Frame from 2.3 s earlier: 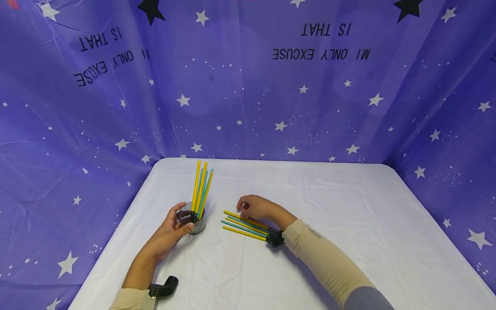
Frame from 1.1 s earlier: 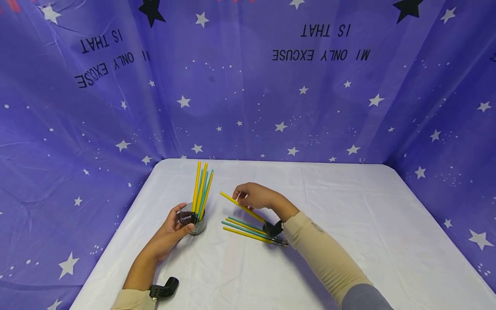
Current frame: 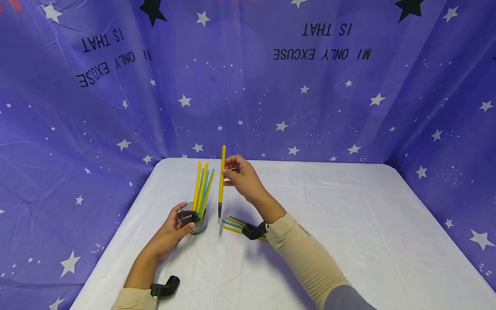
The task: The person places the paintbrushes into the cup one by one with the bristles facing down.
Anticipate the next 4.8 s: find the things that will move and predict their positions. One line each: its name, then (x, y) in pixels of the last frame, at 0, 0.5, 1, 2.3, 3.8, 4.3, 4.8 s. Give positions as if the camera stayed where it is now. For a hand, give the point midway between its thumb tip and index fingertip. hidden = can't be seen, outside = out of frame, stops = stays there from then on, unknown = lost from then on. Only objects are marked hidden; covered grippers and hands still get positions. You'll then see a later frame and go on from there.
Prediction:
thick yellow paintbrush: (222, 185) (213, 180) (207, 197) stops
thin teal paintbrush: hidden hidden hidden (257, 228) (251, 216) (238, 208) (219, 188)
right hand: (223, 168) (219, 166) (211, 187) (241, 220) (238, 207) (230, 188) (222, 169)

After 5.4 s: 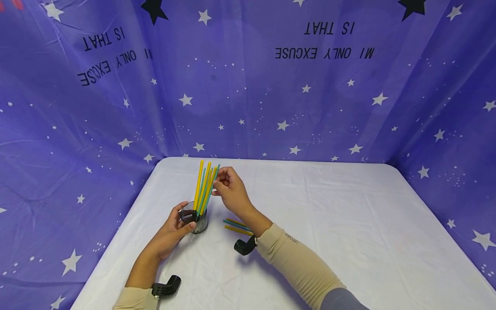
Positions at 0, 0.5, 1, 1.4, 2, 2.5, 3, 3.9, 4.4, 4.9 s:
thin yellow paintbrush: (250, 228) (250, 228) (250, 228) (250, 228) (250, 228) (255, 230) (255, 228) (237, 209) (222, 188) (213, 188)
right hand: (214, 179) (210, 191) (222, 203) (234, 214) (240, 224) (239, 226) (239, 224) (227, 190) (224, 169) (217, 172)

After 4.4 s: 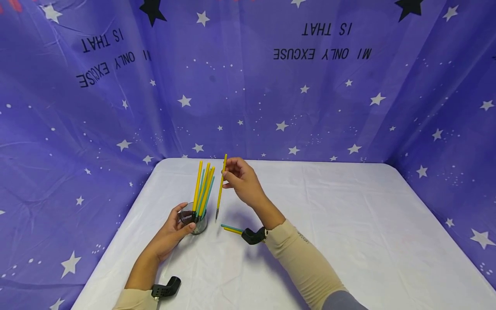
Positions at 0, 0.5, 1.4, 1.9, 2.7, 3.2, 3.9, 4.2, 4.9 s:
thin yellow paintbrush: (221, 189) (212, 189) (208, 203) stops
teal paintbrush: (243, 232) (243, 232) (243, 232) (243, 232) (243, 232) (251, 236) (252, 231) (252, 222) (230, 203)
right hand: (222, 170) (216, 172) (216, 206) (230, 219) (237, 232) (238, 231) (238, 226) (238, 214) (226, 185)

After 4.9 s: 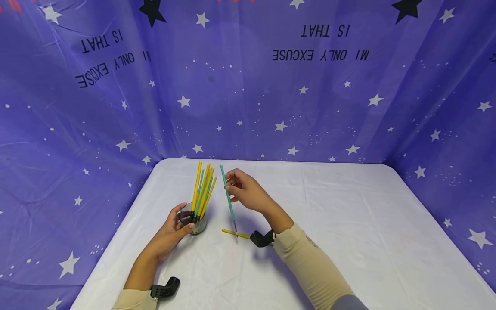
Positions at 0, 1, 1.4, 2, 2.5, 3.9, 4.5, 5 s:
teal paintbrush: (229, 203) (208, 198) (207, 202) stops
yellow paintbrush: (250, 238) (250, 238) (250, 238) (250, 238) (253, 239) (228, 206) (214, 190) (207, 201)
right hand: (225, 185) (212, 188) (211, 212) (233, 229) (237, 235) (224, 188) (222, 176) (212, 192)

